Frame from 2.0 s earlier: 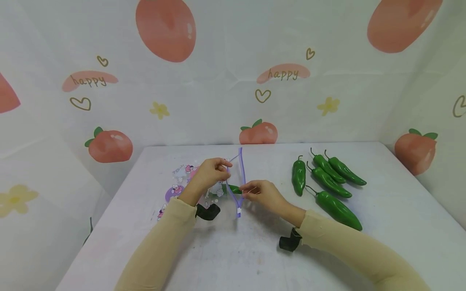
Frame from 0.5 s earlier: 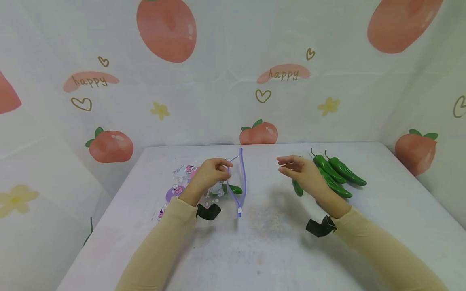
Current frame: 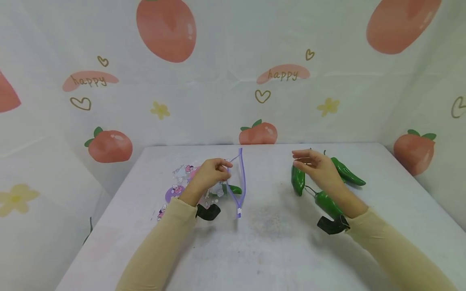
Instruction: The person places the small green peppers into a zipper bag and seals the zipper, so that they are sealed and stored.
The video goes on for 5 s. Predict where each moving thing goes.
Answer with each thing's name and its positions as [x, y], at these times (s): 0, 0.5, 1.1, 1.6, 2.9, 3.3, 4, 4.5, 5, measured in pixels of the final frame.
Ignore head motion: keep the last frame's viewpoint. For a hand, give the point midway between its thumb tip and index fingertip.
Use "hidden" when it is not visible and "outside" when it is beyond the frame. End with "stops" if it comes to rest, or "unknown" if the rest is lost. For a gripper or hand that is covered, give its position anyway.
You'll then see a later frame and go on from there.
right hand: [292, 159] [308, 160] [322, 161] [324, 174] [326, 199] [326, 202] stops

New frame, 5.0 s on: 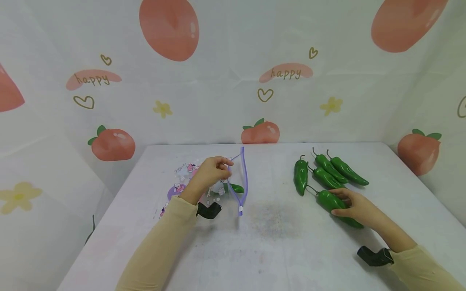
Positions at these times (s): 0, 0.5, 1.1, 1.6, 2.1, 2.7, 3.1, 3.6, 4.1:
green pepper: [339, 209] [340, 203] [334, 198] [327, 193] [317, 190] [308, 188] [302, 189] [298, 191] [291, 192]
right hand: [330, 204] [331, 199] [327, 194] [320, 189] [310, 186] [302, 185] [296, 186] [291, 188] [284, 189]

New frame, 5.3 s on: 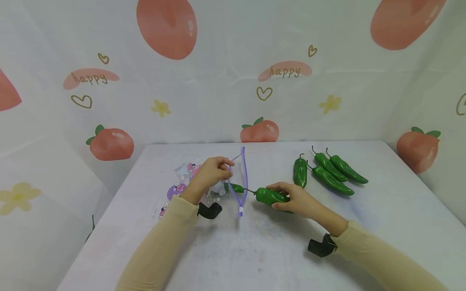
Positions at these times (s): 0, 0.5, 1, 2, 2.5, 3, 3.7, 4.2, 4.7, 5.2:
green pepper: [275, 199] [270, 200] [267, 197] [263, 195] [260, 194] [259, 194] [257, 195] stops
right hand: [268, 199] [263, 200] [261, 198] stops

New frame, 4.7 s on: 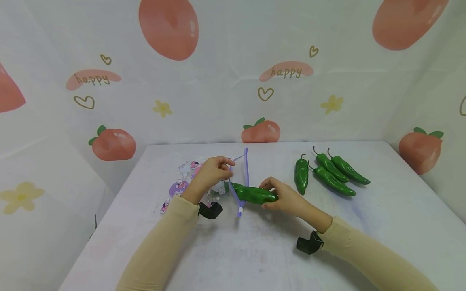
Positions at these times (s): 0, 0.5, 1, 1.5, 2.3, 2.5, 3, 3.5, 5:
green pepper: [256, 195] [256, 195] [254, 194] [253, 193] [249, 193] [248, 193] [247, 193] [244, 193] [237, 195]
right hand: [260, 199] [259, 198] [259, 195] [260, 193] [259, 192] [259, 192] [258, 193] [258, 193] [249, 196]

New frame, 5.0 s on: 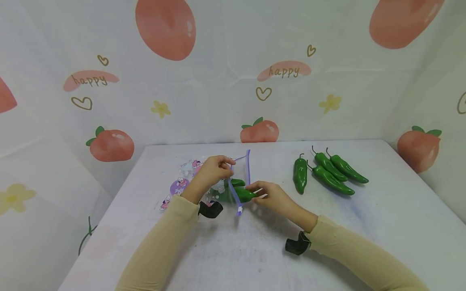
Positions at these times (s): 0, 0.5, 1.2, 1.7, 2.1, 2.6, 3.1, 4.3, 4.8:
green pepper: [235, 195] [233, 195] [231, 196] [230, 197] [229, 197] [228, 198] [227, 197] stops
right hand: [248, 196] [247, 197] [245, 197] [244, 198] [244, 199] [243, 199] [245, 198] [249, 189] [260, 178]

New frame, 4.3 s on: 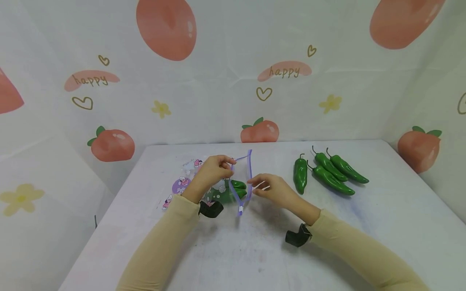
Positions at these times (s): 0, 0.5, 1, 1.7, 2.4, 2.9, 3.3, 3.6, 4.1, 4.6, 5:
right hand: [249, 189] [260, 178] [273, 169] [289, 161] [296, 162] [300, 168] [300, 169] [300, 169] [298, 170] stops

